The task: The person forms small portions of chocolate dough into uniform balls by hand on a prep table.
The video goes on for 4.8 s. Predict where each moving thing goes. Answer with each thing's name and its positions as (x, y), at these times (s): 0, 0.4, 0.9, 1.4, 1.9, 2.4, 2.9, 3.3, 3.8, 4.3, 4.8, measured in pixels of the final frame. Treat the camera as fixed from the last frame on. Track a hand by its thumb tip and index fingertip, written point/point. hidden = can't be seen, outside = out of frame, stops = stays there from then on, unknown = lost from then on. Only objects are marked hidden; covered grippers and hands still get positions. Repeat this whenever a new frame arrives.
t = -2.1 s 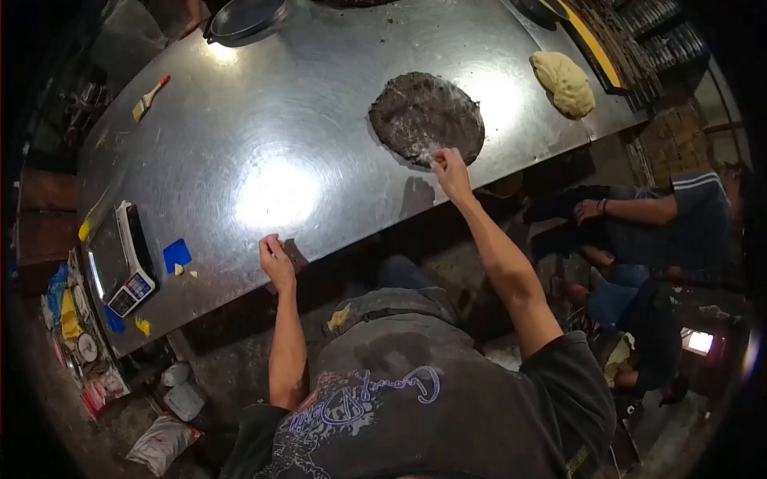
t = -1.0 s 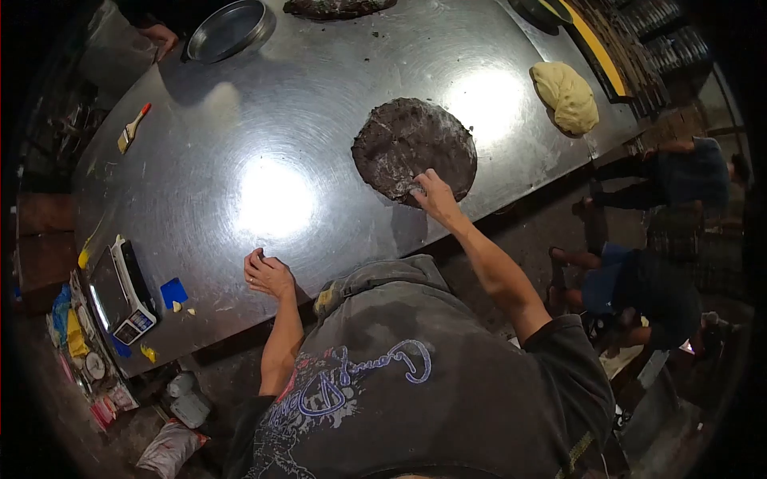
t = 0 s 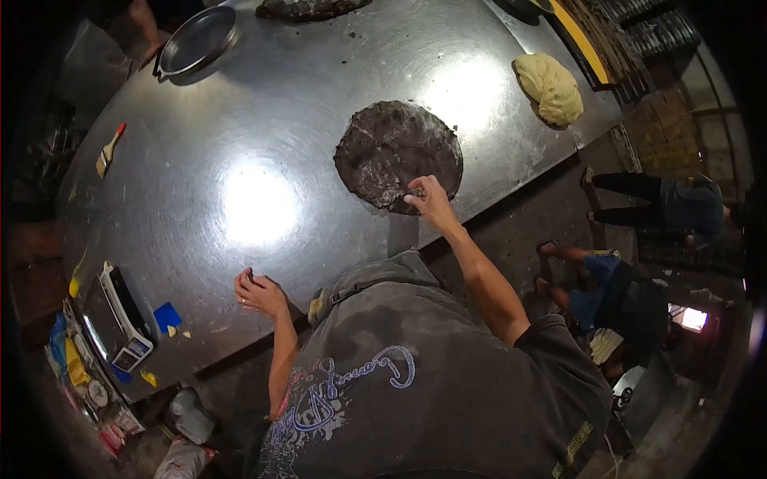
small piece of chocolate dough: (412, 190) (424, 180) (422, 180) (420, 179) (418, 179) (399, 180) (408, 186) hidden hidden hidden (415, 191)
right hand: (406, 201)/(409, 188) (421, 176)/(422, 174) (440, 164)/(430, 187) (437, 160)/(422, 172) (431, 164)/(411, 178) (408, 169)/(392, 178) (417, 169)/(405, 180) (419, 170)/(405, 187) (410, 160)/(399, 188) (413, 166)/(409, 180) (408, 187)/(415, 189)

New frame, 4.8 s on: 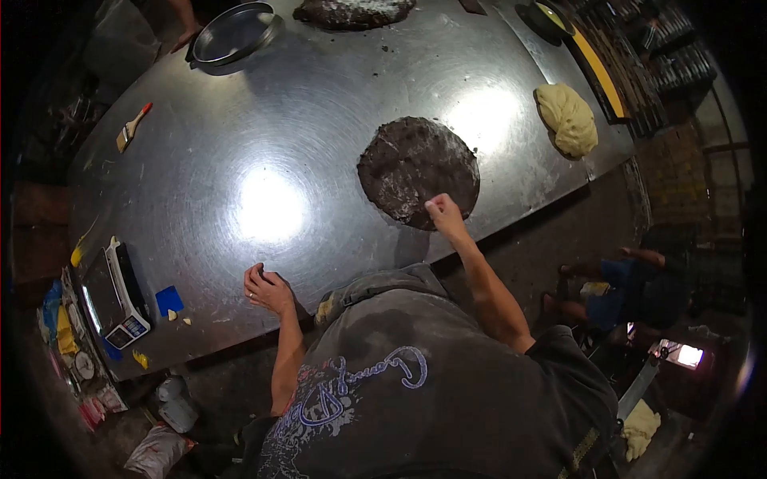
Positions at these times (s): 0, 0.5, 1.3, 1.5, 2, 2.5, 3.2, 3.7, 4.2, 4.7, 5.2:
small piece of chocolate dough: (433, 206) (430, 201) (426, 191) (424, 189) (424, 184) hidden hidden hidden (415, 190) (419, 192) (430, 204)
right hand: (426, 201)/(432, 205) (443, 174)/(433, 186) (428, 177)/(429, 184) (425, 178)/(420, 183) (428, 178)/(426, 174) (451, 168)/(437, 184) (426, 181)/(418, 201) (418, 182)/(411, 200) (424, 173)/(414, 181) (424, 174)/(419, 184) (438, 186)/(430, 206)

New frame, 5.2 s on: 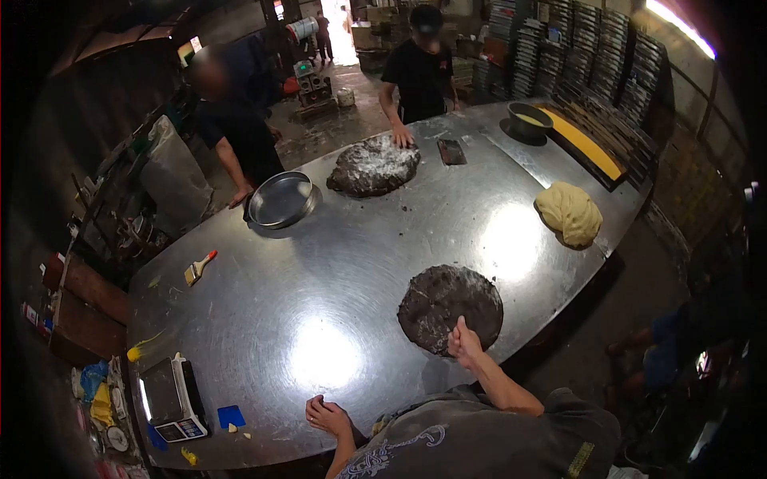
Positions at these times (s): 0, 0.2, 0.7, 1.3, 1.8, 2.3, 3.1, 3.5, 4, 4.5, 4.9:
small piece of chocolate dough: (457, 334) (448, 327) (457, 325) (451, 326) (450, 329) (453, 328) (438, 333) (436, 325) (437, 329) (438, 331) (460, 312)
right hand: (461, 318)/(457, 336) (456, 310)/(445, 318) (461, 308)/(453, 322) (455, 309)/(447, 314) (456, 313)/(447, 325) (455, 315)/(452, 330) (438, 322)/(438, 339) (438, 313)/(432, 325) (440, 312)/(433, 322) (439, 316)/(431, 327) (466, 298)/(453, 312)

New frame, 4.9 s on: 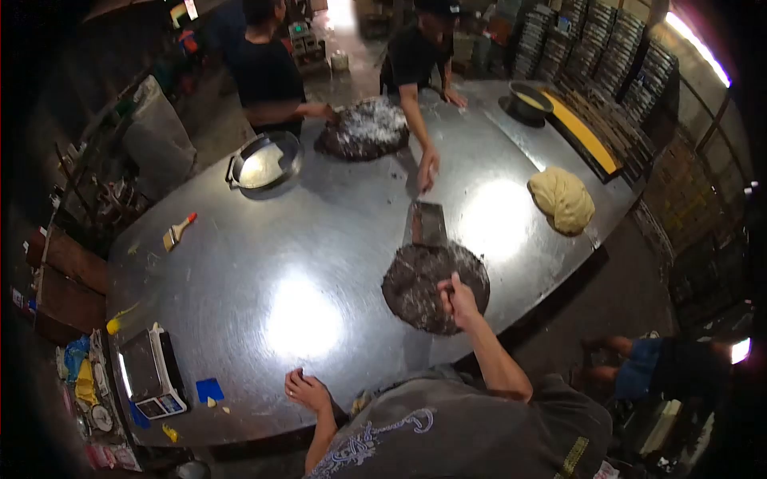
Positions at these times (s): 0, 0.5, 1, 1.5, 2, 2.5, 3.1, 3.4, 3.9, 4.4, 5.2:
metal dough scraper: (428, 224) (428, 224) (426, 217) (400, 196) (337, 357) (278, 419) (278, 433) (270, 429) (277, 452) (286, 464) (243, 451)
blue plastic scraper: (210, 389) (210, 389) (210, 389) (210, 389) (210, 389) (210, 389) (210, 389) (210, 389) (210, 389) (197, 410) (205, 406)
small piece of chocolate dough: (448, 289) (434, 251) hidden hidden hidden hidden hidden hidden hidden hidden hidden
left hand: (305, 379)/(299, 373) (305, 378)/(299, 373) (305, 379)/(298, 375) (306, 382)/(298, 375) (309, 381)/(296, 372) (221, 410)/(198, 401) (217, 401)/(208, 392) (224, 397)/(207, 383) (225, 406)/(216, 392) (198, 409)/(197, 405) (216, 405)/(196, 393)
right hand: (455, 274)/(441, 288) (430, 251)/(432, 251) (406, 226)/(423, 211) (415, 184)/(409, 188) (346, 342)/(342, 345) (286, 410)/(282, 411) (290, 431)/(288, 430) (281, 435)/(285, 424) (289, 456)/(290, 444) (295, 467)/(297, 460) (252, 455)/(252, 450)

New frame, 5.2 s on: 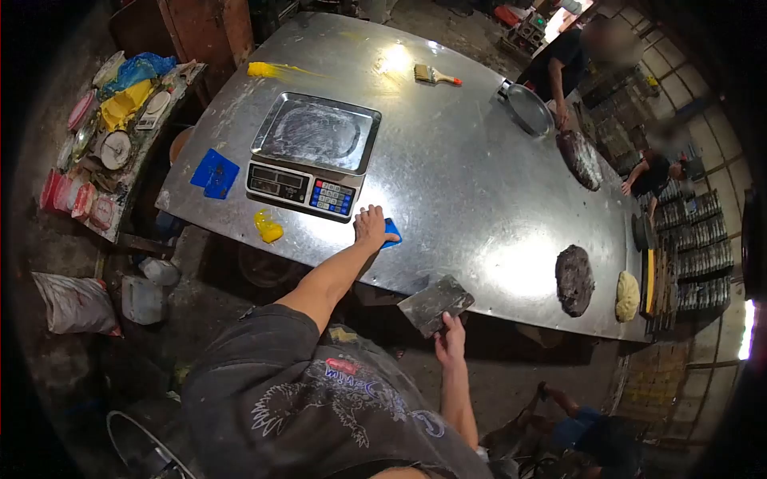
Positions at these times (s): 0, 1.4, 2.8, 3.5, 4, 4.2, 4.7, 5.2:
metal dough scraper: (436, 305) (419, 274) (209, 154) (250, 164) (278, 229) (278, 229) hidden hidden
blue plastic scraper: (385, 232) (218, 171) (218, 178) (218, 178) (218, 178) (218, 178) hidden hidden
left hand: (397, 240)/(376, 212) (211, 158)/(204, 162) (219, 173)/(211, 167) (224, 181)/(217, 176) (442, 288)/(444, 291) (460, 287)/(458, 301) (496, 270)/(487, 250) (492, 255)/(490, 244)
right hand: (446, 313)/(445, 309) (413, 283)/(413, 277) (384, 275)/(378, 274) (453, 324)/(446, 320) (496, 390)/(492, 386) (503, 389)/(499, 385) (540, 351)/(536, 348) (580, 307)/(575, 306)

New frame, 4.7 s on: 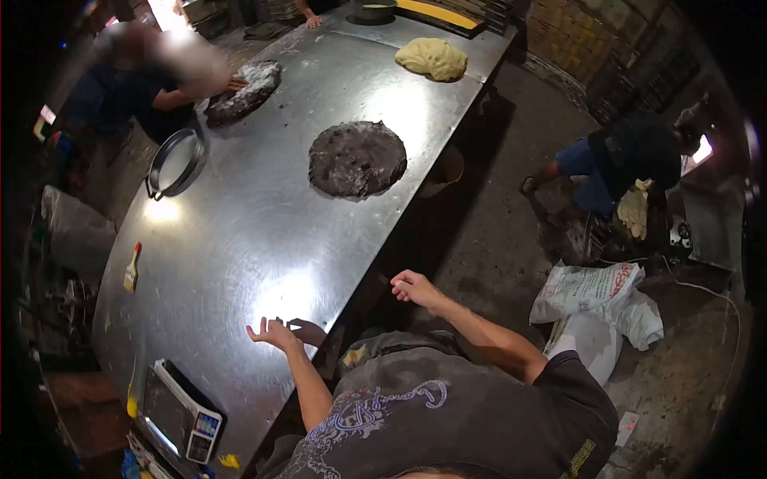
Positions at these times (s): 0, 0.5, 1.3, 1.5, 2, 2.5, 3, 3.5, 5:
small piece of chocolate dough: hidden hidden (365, 158) (373, 145) (388, 126) (348, 135) hidden hidden hidden
left hand: (271, 322)/(250, 326) (263, 311)/(251, 310) (278, 297)/(268, 294) stops
right hand: (396, 283)/(393, 283) (367, 191)/(366, 194) (359, 157)/(360, 159) (372, 134)/(369, 139) (390, 116)/(385, 119) (344, 127)/(340, 130) (299, 117)/(300, 121) (310, 159)/(307, 149) (345, 162)/(337, 146)

